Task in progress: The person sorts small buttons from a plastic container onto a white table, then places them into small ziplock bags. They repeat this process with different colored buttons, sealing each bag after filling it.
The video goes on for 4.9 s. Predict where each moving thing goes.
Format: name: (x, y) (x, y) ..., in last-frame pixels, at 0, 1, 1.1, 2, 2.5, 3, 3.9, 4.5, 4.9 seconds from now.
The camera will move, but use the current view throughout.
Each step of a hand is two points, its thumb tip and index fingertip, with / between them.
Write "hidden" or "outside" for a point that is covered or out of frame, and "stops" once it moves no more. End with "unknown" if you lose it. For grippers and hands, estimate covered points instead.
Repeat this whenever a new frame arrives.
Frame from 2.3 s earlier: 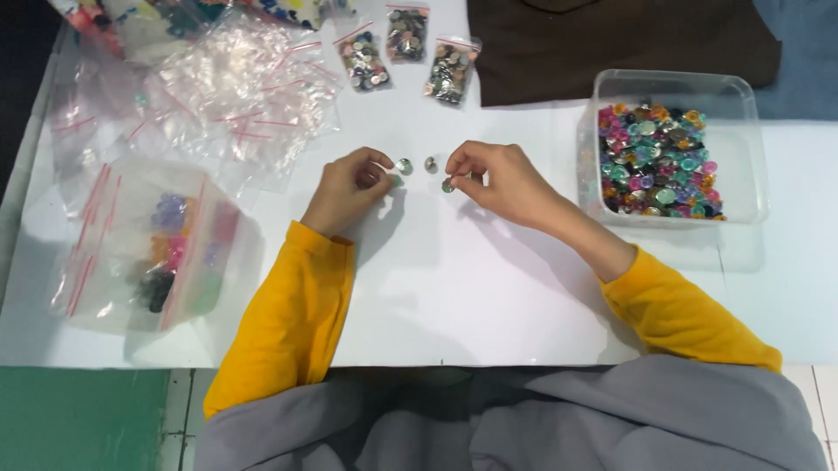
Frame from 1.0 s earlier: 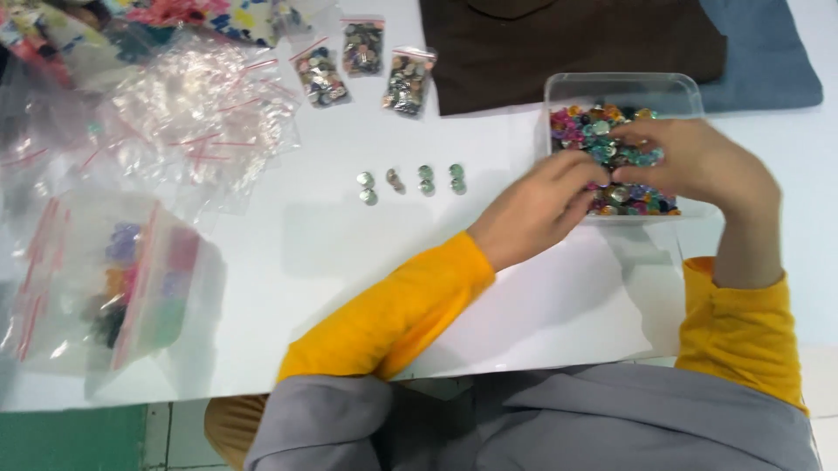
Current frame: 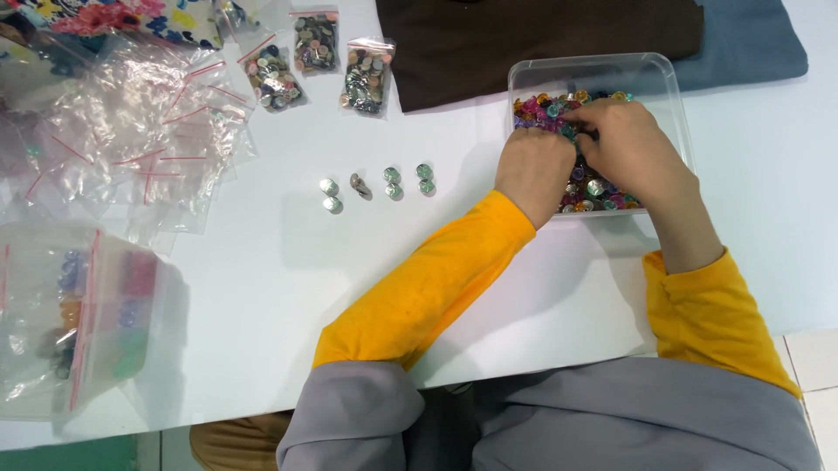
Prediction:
small clear ziplock bag: hidden hidden hidden hidden hidden hidden (220, 179) (179, 165) (199, 181)
bronze shiny button: hidden (569, 112) (570, 113) (506, 113) (244, 222) (237, 228) (223, 239) stops
bronze shiny button: hidden (595, 100) (589, 106) (519, 111) (266, 201) hidden hidden (210, 230) (210, 230)
left hand: (547, 159)/(552, 167) (558, 111)/(571, 91) (563, 110)/(570, 94) (516, 118)/(523, 103) (281, 211)/(282, 203) (296, 219)/(294, 211) (218, 202)/(215, 198) (188, 201)/(172, 193) (184, 201)/(177, 195)
right hand: (586, 136)/(567, 117) (585, 106)/(586, 90) (579, 116)/(577, 105) (529, 108)/(528, 102) (319, 185)/(307, 184) (281, 209)/(274, 201) (226, 191)/(207, 168) (214, 145)/(161, 128) (209, 150)/(201, 156)

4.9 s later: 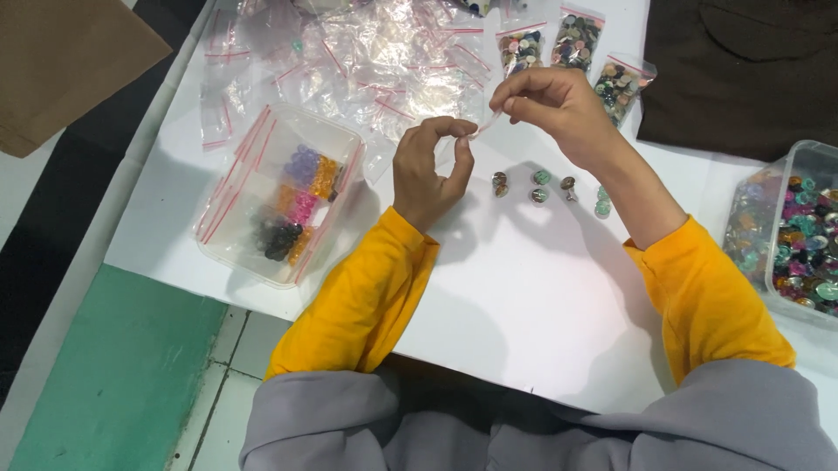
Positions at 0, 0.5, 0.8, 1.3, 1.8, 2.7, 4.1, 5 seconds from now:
small clear ziplock bag: (482, 127) (460, 158) (464, 156) (468, 161) (462, 164) (433, 119) (483, 162) (511, 151)
left hand: (460, 139)/(461, 131) (453, 122)/(496, 128) (446, 124)/(489, 130) (459, 139)/(486, 129) (465, 144)/(478, 129) (429, 101)/(425, 87) (470, 131)/(496, 121) (499, 109)/(527, 113)
right hand: (503, 103)/(494, 106) (495, 123)/(486, 120) (494, 124)/(477, 122) (499, 138)/(484, 138) (491, 169)/(484, 168) (502, 176)/(486, 180) (538, 171)/(525, 163) (564, 187)/(548, 174)

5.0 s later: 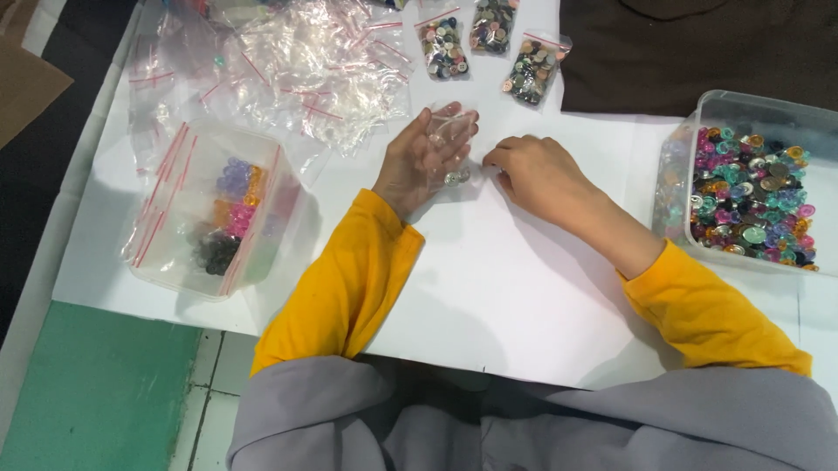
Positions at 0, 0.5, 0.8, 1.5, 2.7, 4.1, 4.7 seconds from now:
small clear ziplock bag: (448, 148) (471, 171) (471, 177) (470, 177) (472, 182) (478, 143) (491, 142)
green shiny button: (513, 194) (513, 194) (513, 194) (513, 194) (511, 137) hidden hidden
left hand: (425, 108)/(460, 107) (456, 137)/(490, 130) (456, 145)/(492, 134) (458, 147)/(490, 136) (463, 155)/(499, 143) (485, 163)/(484, 144) (479, 146)/(483, 141)
right hand: (504, 176)/(489, 165) (484, 133)/(468, 119) (494, 128)/(470, 119) (514, 141)/(506, 129) (524, 147)/(519, 124) (492, 144)/(490, 144) (499, 153)/(494, 150)

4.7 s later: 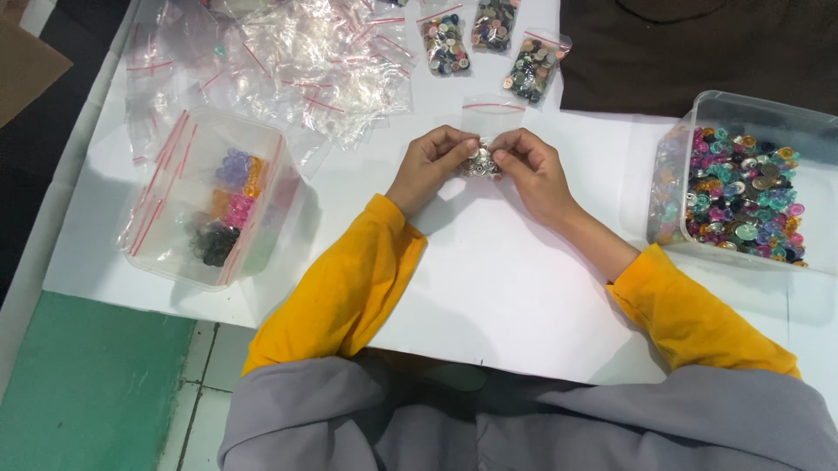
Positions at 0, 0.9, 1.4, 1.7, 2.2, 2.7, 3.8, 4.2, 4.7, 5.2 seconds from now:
small clear ziplock bag: (488, 141) (493, 142) (495, 144) (495, 143) (503, 153) (487, 165) (477, 186) (477, 192) (448, 189) (295, 188)
left hand: (476, 145)/(480, 140) (486, 176)/(483, 144) (486, 180)/(483, 153) (486, 178)/(481, 150) (490, 178)/(485, 156) (473, 167)/(473, 163) (473, 143)/(473, 156) (479, 150)/(473, 165) (455, 166)/(444, 171) (297, 208)/(278, 200)
right hand: (496, 152)/(491, 149) (490, 154)/(484, 142) (489, 161)/(489, 152) (493, 152)/(487, 148) (497, 156)/(498, 158) (517, 139)/(498, 134) (502, 149)/(484, 160) (496, 154)/(484, 163) (455, 166)/(448, 165) (302, 175)/(296, 172)

